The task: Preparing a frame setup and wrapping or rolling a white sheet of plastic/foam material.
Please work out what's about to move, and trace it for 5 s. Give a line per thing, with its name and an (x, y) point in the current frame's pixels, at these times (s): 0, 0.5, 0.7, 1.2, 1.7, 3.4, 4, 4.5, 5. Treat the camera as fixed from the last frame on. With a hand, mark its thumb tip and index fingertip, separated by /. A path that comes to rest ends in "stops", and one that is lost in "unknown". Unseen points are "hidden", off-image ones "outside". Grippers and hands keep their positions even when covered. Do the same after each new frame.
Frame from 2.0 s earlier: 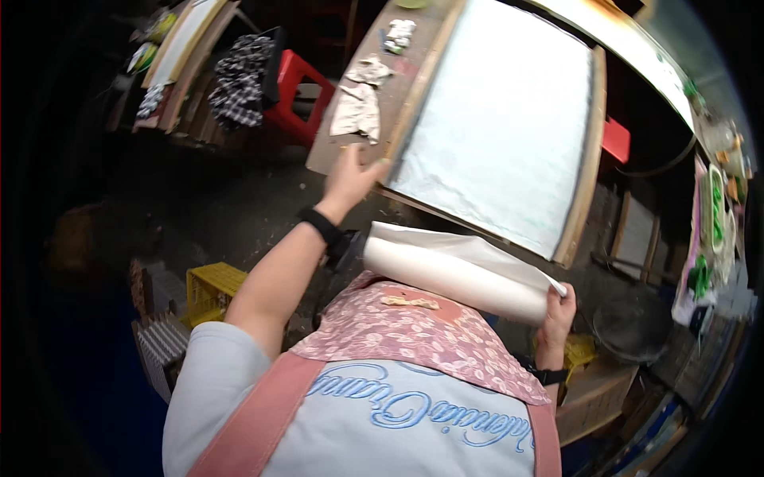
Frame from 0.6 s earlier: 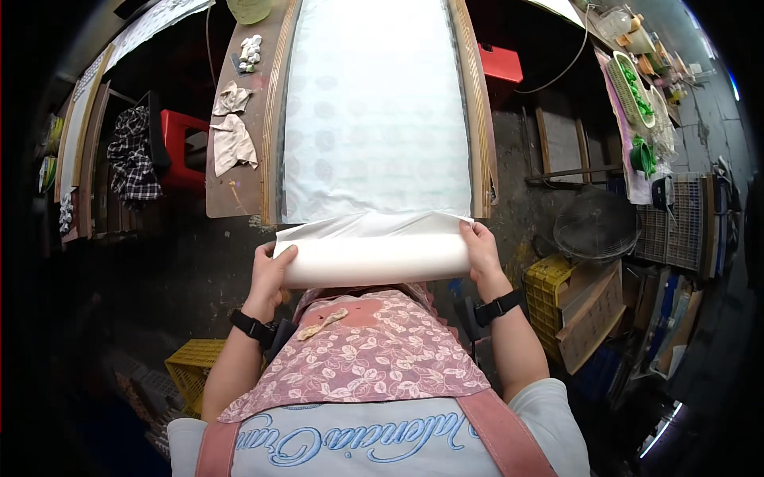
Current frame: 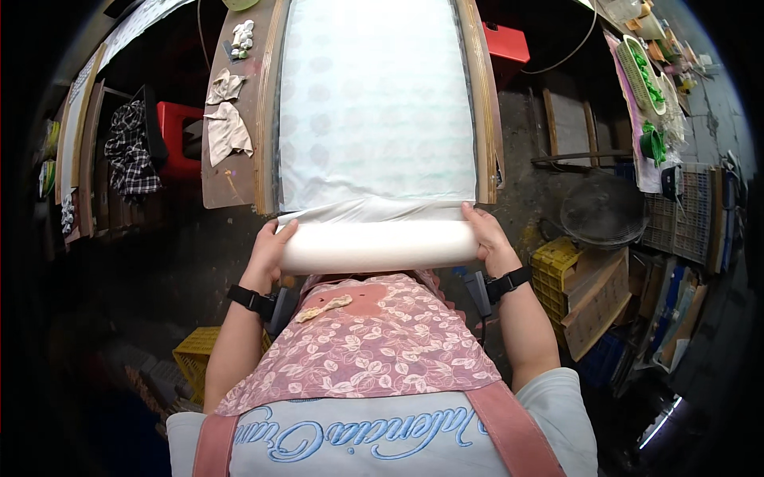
left hand: (295, 220)/(287, 220) (298, 215)/(301, 219) (295, 213)/(299, 217) (291, 208)/(294, 213) (295, 209)/(295, 216) (289, 212)/(290, 213) (294, 208)/(294, 217) stops

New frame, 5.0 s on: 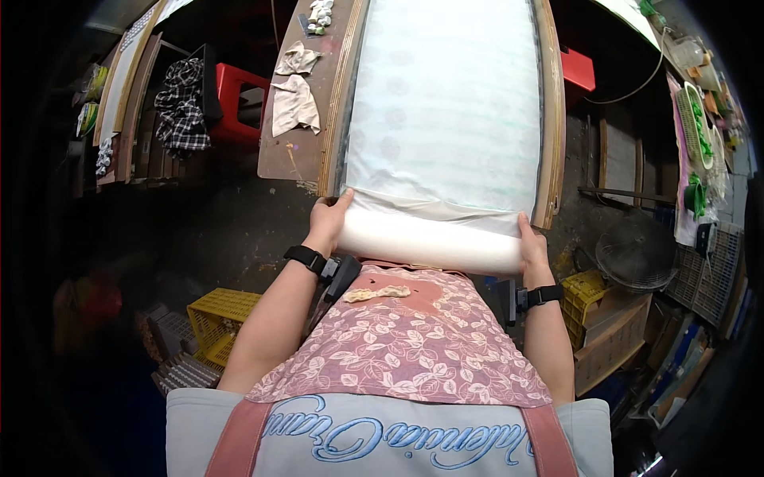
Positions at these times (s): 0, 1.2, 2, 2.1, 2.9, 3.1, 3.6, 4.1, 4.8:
roll of white sheet: (430, 240) (429, 240) (407, 240) (405, 240) (402, 237) (401, 238) (422, 240) stops
left hand: (350, 191)/(343, 202) (361, 204)/(353, 213) (361, 216)/(352, 216) (360, 214)/(352, 215) (359, 213)/(349, 213) (361, 212)/(352, 212) (355, 209)/(349, 211) stops
right hand: (521, 213)/(513, 228) (522, 237)/(528, 226) (382, 196)/(378, 195) (376, 193)/(376, 196) (366, 191)/(371, 188) (357, 189)/(365, 175) (455, 213)/(452, 212) (433, 186)/(425, 193) (482, 195)/(479, 200)

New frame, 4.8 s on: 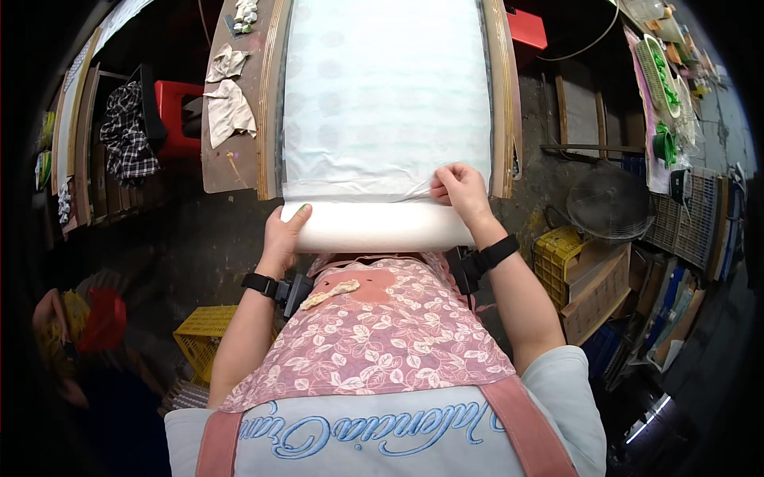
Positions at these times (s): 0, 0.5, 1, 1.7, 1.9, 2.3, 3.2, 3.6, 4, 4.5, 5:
roll of white sheet: (377, 227) (383, 217) (380, 211) (382, 211) (378, 209) (389, 201) (386, 207) (390, 193) (380, 192) (376, 190) (387, 186)
left hand: (309, 206)/(304, 206) (311, 204)/(303, 203) (298, 183)/(297, 190) (312, 180)/(302, 196) (308, 183)/(301, 198) (320, 211)/(311, 203) (320, 224)/(297, 214) (314, 184)/(293, 185) (319, 202)/(307, 192) (318, 191)/(301, 183) (329, 185)/(314, 180)
right hand: (439, 171)/(436, 177) (472, 205)/(497, 204) (475, 175)/(481, 185) (336, 225)/(335, 181) (383, 214)/(392, 174) (464, 211)/(493, 203) (453, 195)/(461, 185) (458, 179)/(458, 172) (449, 202)/(455, 187) (445, 190)/(461, 178) (447, 201)/(465, 183)

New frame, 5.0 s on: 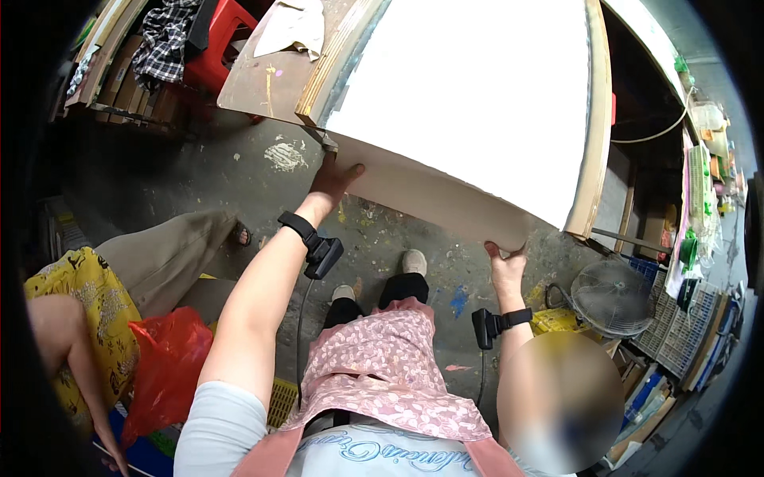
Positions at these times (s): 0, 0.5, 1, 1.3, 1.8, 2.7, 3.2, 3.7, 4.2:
roll of white sheet: (427, 200) (410, 207) (415, 205) (423, 201) (391, 225) (423, 203) (419, 193) (422, 213) (420, 216)
left hand: (362, 171)/(345, 161) (355, 196)/(327, 182) (363, 205)/(329, 187) (368, 194)/(341, 181) (361, 213)/(335, 191) (357, 186)/(352, 166) (350, 172)/(347, 156) (358, 159)/(353, 152) (347, 155)/(346, 144)
right hand: (486, 243)/(510, 231) (483, 235)/(485, 226) (480, 219)/(477, 220) (484, 226)/(494, 214) (464, 248)/(467, 232) (459, 230)/(482, 227) (452, 222)/(473, 218) (454, 252)/(462, 246) (469, 251)/(479, 237)

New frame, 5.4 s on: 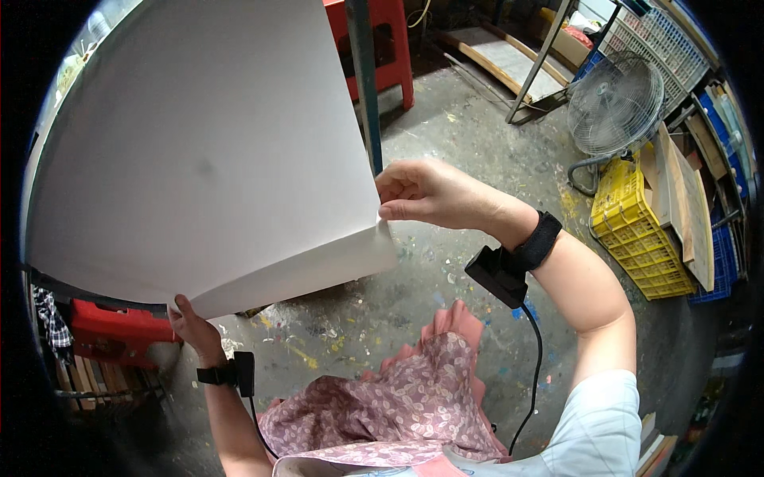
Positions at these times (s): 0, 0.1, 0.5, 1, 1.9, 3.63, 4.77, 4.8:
roll of white sheet: (298, 271) (297, 272) (298, 271) (296, 271) (295, 277) (295, 279) (278, 269) (275, 269)
left hand: (176, 296)/(180, 289) (178, 298)/(181, 290) (177, 295)/(184, 293) (180, 293)/(185, 291) (183, 293)/(188, 291) (185, 296)/(191, 297) (203, 312)/(194, 298) (206, 315)/(196, 301)
right hand: (383, 215)/(387, 204) (384, 211)/(385, 203) (383, 200)/(388, 195) (387, 200)/(389, 193) (394, 222)/(392, 214) (381, 217)/(386, 210) (376, 224)/(384, 191) (372, 228)/(387, 186)

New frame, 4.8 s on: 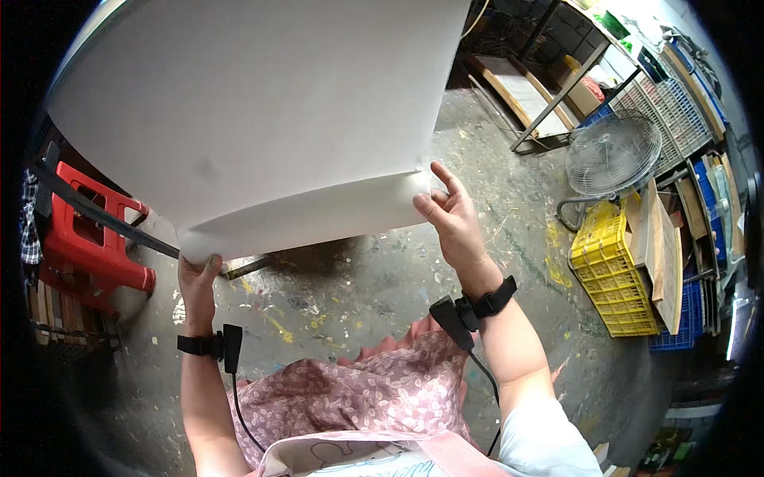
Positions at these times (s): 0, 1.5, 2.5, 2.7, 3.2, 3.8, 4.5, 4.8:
roll of white sheet: (308, 216) (288, 216) (304, 224) (311, 224) (302, 240) (309, 244) (317, 248) (323, 254)
left hand: (211, 252)/(201, 236) (206, 262)/(199, 252) (224, 261)/(218, 245) (219, 243)/(220, 231) (230, 271)/(225, 260) (235, 275)/(229, 268) (242, 284)/(240, 275) (242, 285)/(244, 275)
right hand: (420, 195)/(430, 167) (397, 204)/(397, 192) (393, 208)/(398, 206) (384, 231)/(404, 215) (391, 223)/(395, 220) (390, 240)/(398, 231) (397, 246)/(409, 237) (385, 258)/(406, 241)

